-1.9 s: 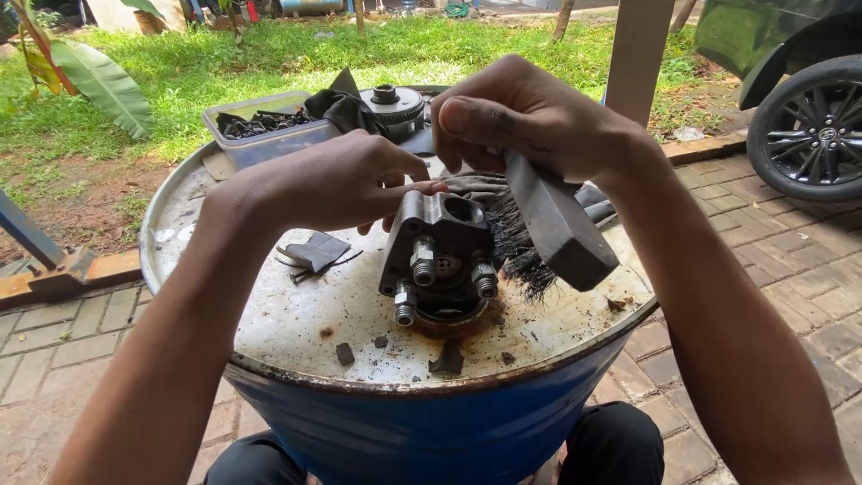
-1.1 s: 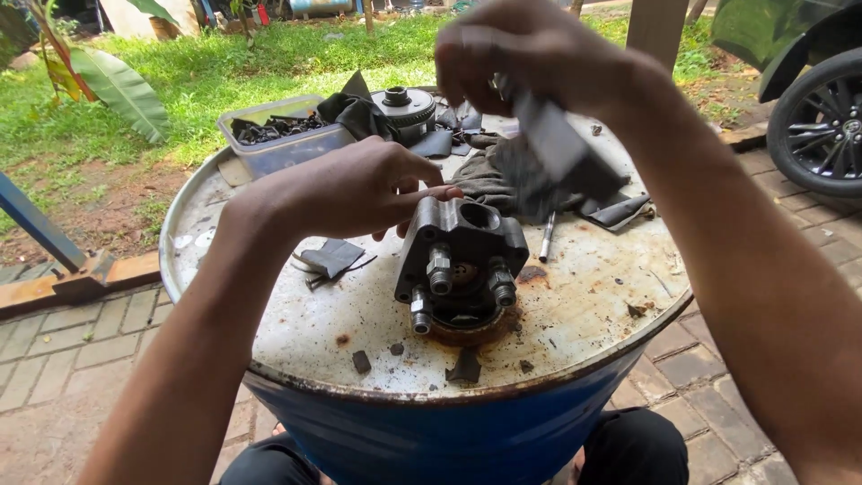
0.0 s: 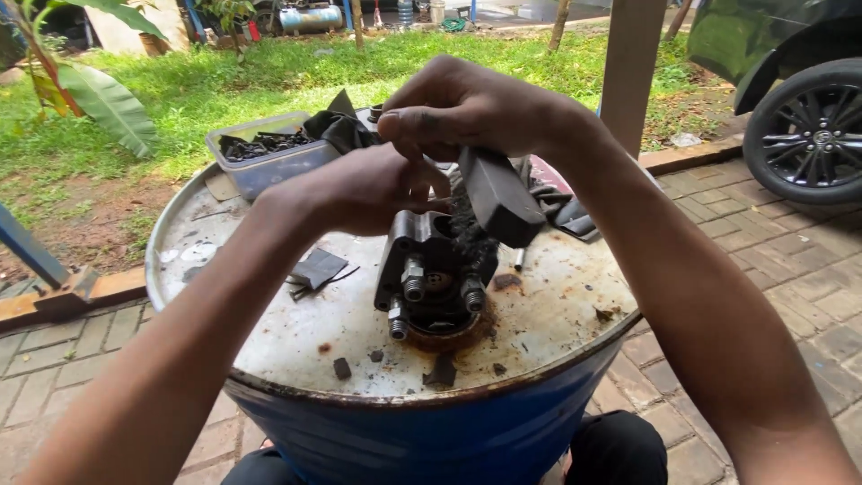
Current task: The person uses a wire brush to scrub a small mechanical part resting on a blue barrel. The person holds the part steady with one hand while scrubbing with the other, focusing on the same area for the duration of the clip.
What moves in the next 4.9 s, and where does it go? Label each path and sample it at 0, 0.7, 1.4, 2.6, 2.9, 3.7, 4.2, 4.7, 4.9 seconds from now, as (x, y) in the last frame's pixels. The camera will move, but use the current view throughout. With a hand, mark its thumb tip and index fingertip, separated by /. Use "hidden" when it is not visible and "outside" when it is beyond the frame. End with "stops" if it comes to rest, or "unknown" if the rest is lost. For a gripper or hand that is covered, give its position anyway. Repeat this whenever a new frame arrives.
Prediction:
wire brush with dark wooden handle: (490, 195) (495, 182) (485, 196) (493, 209) (496, 209) (488, 200) (499, 208) (501, 209) (505, 220)
left hand: (429, 206)/(438, 222) (473, 193)/(436, 200) (459, 202)/(440, 224) (458, 197)/(466, 197) (450, 209)/(460, 202) (445, 202)/(411, 202) (457, 205)/(457, 198) (441, 211)/(464, 199) (441, 212)/(460, 199)
right hand: (384, 135)/(421, 168) (401, 115)/(446, 138) (376, 119)/(428, 154) (373, 143)/(402, 180) (387, 145)/(413, 179) (384, 136)/(421, 168) (387, 149)/(418, 172) (385, 152)/(415, 174) (385, 158)/(414, 178)

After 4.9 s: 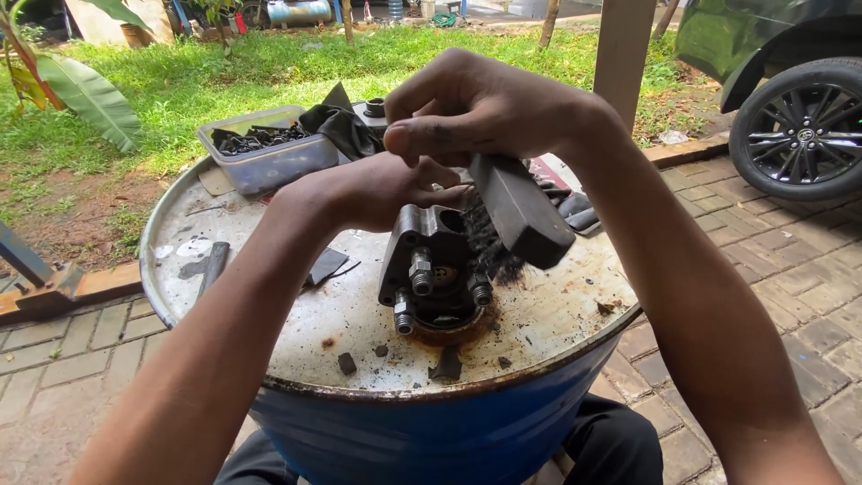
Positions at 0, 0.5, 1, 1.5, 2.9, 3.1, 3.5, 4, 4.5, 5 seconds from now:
wire brush with dark wooden handle: (512, 212) (499, 192) (499, 195) (508, 207) (505, 204) (514, 215) (513, 207) (524, 222) (521, 217) (518, 210)
left hand: (441, 205)/(460, 192) (423, 207)/(456, 192) (440, 205)/(411, 207) (418, 208)/(469, 191) (425, 207)/(466, 198) (450, 203)/(484, 184) (442, 205)/(465, 186) (386, 203)/(488, 186) (428, 206)/(485, 184) (452, 199)/(477, 189)
right hand: (391, 148)/(418, 170) (394, 131)/(420, 162) (395, 129)/(417, 158) (392, 138)/(423, 163) (392, 137)/(422, 165) (394, 149)/(425, 169) (399, 141)/(426, 168) (393, 153)/(427, 173) (394, 149)/(422, 174) (399, 142)/(431, 162)

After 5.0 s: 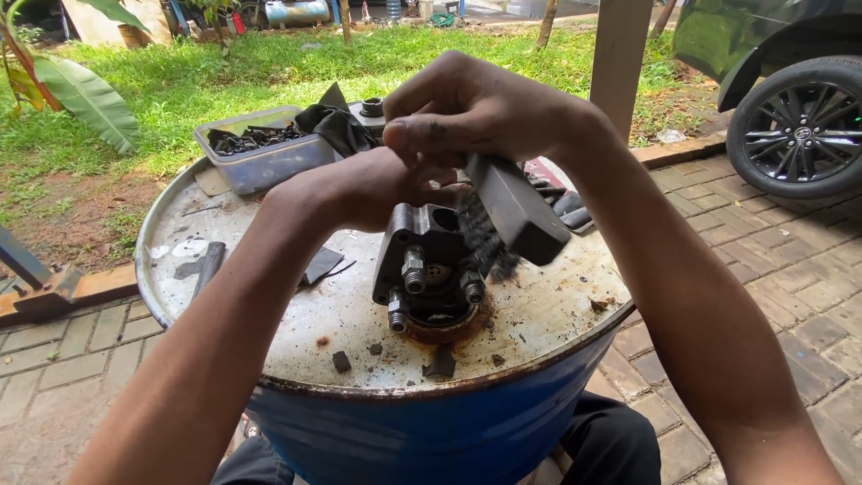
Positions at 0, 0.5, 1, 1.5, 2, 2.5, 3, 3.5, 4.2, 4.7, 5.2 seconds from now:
wire brush with dark wooden handle: (509, 210) (505, 200) (504, 202) (506, 211) (509, 221) (518, 227) (518, 226) (518, 222) (512, 214) (520, 224) (515, 217)
left hand: (446, 200)/(471, 190) (420, 206)/(422, 212) (390, 211)/(462, 183) (428, 209)/(455, 193) (455, 200)/(469, 184) (388, 201)/(479, 187) (392, 206)/(479, 190) (452, 205)/(480, 174) (395, 213)/(474, 184) (460, 200)/(485, 176) (455, 202)/(481, 185)

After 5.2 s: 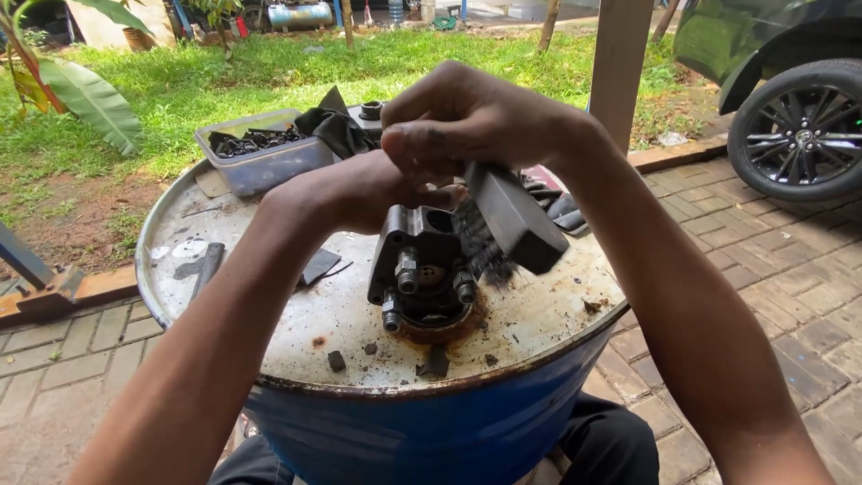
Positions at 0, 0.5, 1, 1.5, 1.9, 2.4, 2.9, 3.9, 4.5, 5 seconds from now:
wire brush with dark wooden handle: (506, 218) (500, 208) (509, 215) (519, 230) (519, 232) (519, 223) (514, 221) (525, 233) (514, 219) (501, 207)
left hand: (450, 203)/(476, 186) (425, 212)/(462, 189) (461, 198)/(476, 177) (362, 203)/(470, 192) (463, 197)/(482, 179) (375, 202)/(475, 191) (367, 207)/(470, 193) (423, 210)/(476, 183) (368, 212)/(476, 188) (383, 213)/(468, 187)
right hand: (394, 151)/(418, 176) (397, 144)/(423, 174) (391, 152)/(407, 184) (389, 170)/(402, 193) (393, 170)/(402, 194) (396, 158)/(412, 185) (399, 160)/(417, 183) (394, 169)/(401, 196) (396, 155)/(414, 184) (402, 141)/(415, 173)

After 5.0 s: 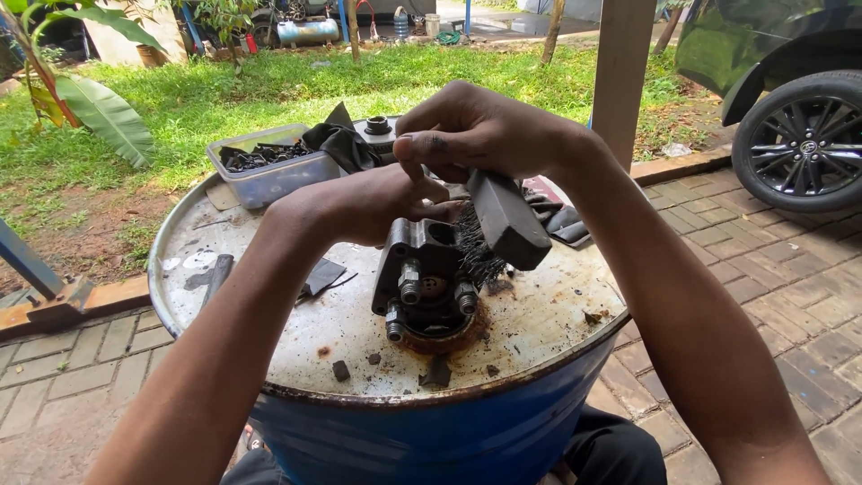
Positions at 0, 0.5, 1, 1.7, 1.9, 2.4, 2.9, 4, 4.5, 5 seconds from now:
wire brush with dark wooden handle: (501, 218) (511, 229) (516, 235) (507, 224) (518, 237) (515, 235) (519, 229) (521, 235) (520, 233) (510, 223)
left hand: (388, 223)/(471, 198) (384, 222)/(482, 191) (371, 230)/(479, 199) (370, 218)/(472, 200) (413, 223)/(460, 201) (369, 221)/(477, 201) (375, 223)/(475, 204) (377, 222)/(475, 202) (372, 220)/(475, 204) (388, 224)/(476, 198)
right hand: (406, 155)/(418, 184) (401, 167)/(430, 195) (407, 172)/(424, 197) (401, 157)/(422, 187) (398, 163)/(382, 187) (409, 170)/(424, 195) (400, 157)/(383, 183) (408, 175)/(412, 201) (409, 174)/(415, 200) (404, 161)/(430, 191)

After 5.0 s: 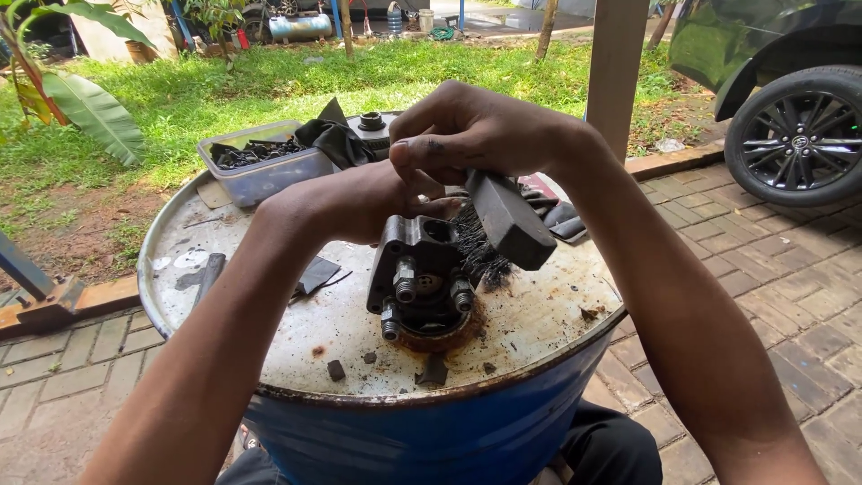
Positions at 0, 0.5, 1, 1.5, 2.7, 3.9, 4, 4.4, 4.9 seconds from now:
wire brush with dark wooden handle: (502, 221) (508, 229) (502, 223) (507, 225) (520, 232) (508, 223) (508, 231) stops
left hand: (381, 223)/(470, 196) (363, 220)/(466, 202) (369, 222)/(473, 199) (376, 219)/(473, 202) (374, 219)/(477, 191) (373, 220)/(475, 195) (377, 223)/(478, 192) (362, 219)/(477, 198) (386, 226)/(476, 189)
right hand: (396, 159)/(422, 189) (399, 167)/(424, 191) (396, 145)/(381, 169) (399, 154)/(390, 182) (410, 175)/(406, 193) (400, 159)/(389, 184) (402, 169)/(425, 195) (404, 174)/(407, 196) (406, 171)/(414, 194)

